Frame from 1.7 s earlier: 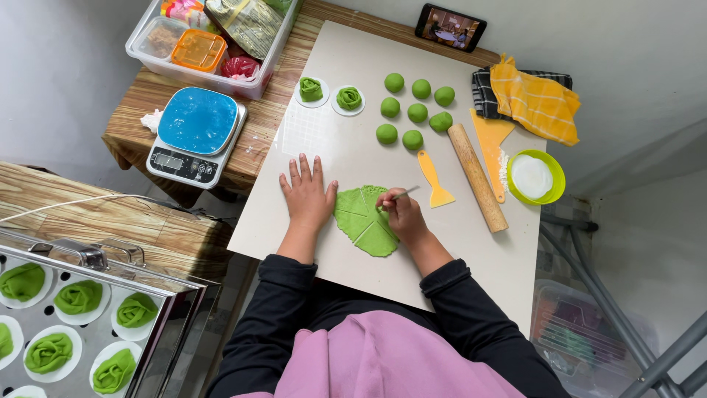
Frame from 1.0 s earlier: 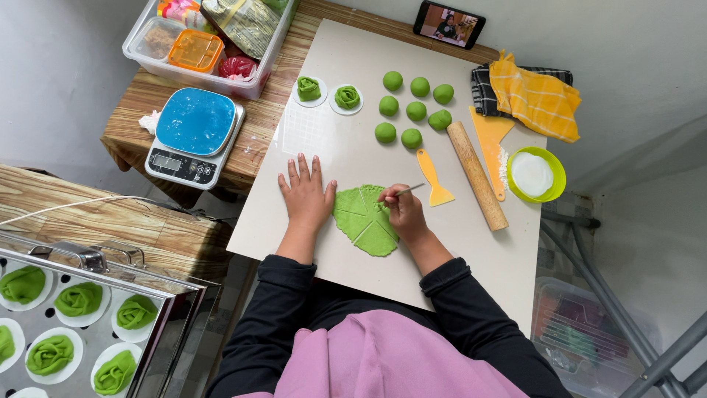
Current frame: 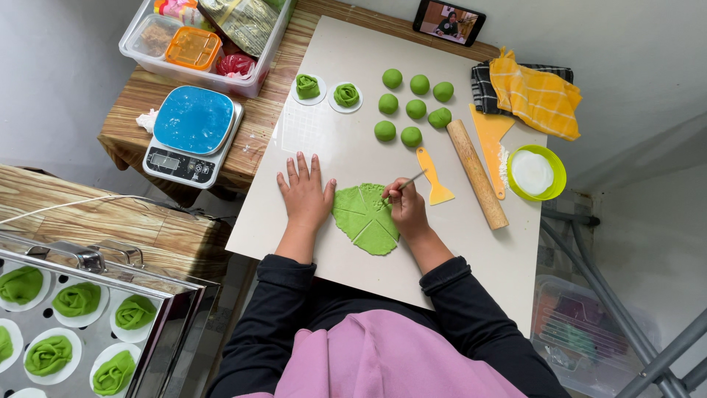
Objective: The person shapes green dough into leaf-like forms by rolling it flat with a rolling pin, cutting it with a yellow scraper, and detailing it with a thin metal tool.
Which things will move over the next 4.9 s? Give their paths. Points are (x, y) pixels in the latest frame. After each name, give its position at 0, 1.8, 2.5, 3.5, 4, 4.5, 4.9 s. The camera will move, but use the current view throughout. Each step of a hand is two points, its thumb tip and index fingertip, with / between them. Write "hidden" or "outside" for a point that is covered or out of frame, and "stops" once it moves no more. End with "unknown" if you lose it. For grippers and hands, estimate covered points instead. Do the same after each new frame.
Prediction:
thin metal tool: (405, 185) (405, 188) (403, 186) (404, 192) (400, 189) (404, 191) (421, 196)

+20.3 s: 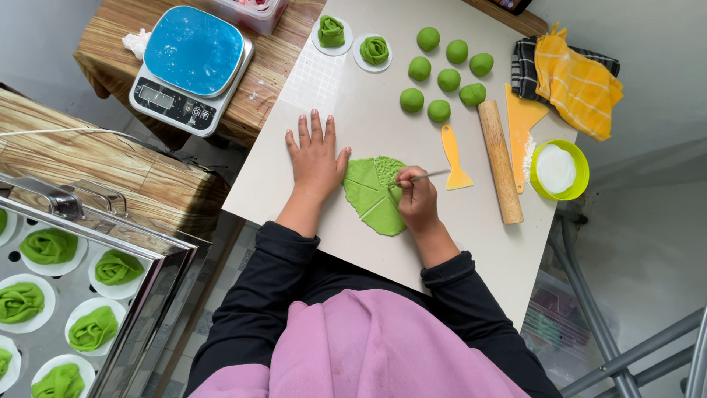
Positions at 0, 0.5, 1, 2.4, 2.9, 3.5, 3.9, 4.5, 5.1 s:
thin metal tool: (421, 177) (428, 181) (428, 173) (436, 173) (443, 179) (450, 187) (427, 146) (462, 156) (462, 156)
right hand: (404, 180)/(402, 181) (407, 181)/(404, 181) (413, 177)/(410, 179) (418, 170)/(413, 170) (420, 169)/(415, 170) (433, 174)/(426, 172) (433, 162)/(434, 152) (447, 166)/(459, 153) (459, 165)/(470, 162)

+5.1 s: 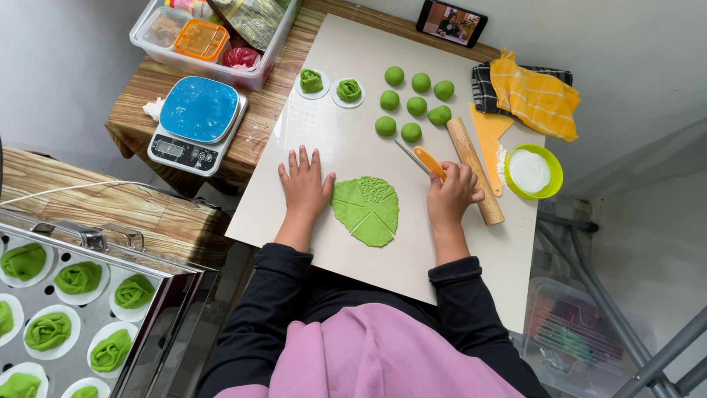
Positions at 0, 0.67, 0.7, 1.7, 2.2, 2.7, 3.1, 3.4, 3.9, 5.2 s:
small yellow scraper: (434, 168) (395, 155) (394, 154) (387, 155) (414, 151) (400, 166) stops
left hand: (333, 174)/(315, 153) (332, 174)/(316, 154) (332, 174)/(317, 154) (369, 181)/(370, 168) (371, 184)/(370, 183) (371, 186)/(370, 183) (366, 187)/(368, 182) (363, 193)/(368, 185) (361, 207)/(366, 195) (365, 214)/(370, 195)
right hand: (433, 175)/(441, 170) (386, 156)/(396, 150) (386, 156)/(396, 150) (377, 164)/(384, 161) (405, 153)/(426, 138) (379, 189)/(378, 179) (377, 191)/(380, 189) (377, 193)/(379, 190) (377, 202)/(377, 196) (382, 215)/(385, 193)

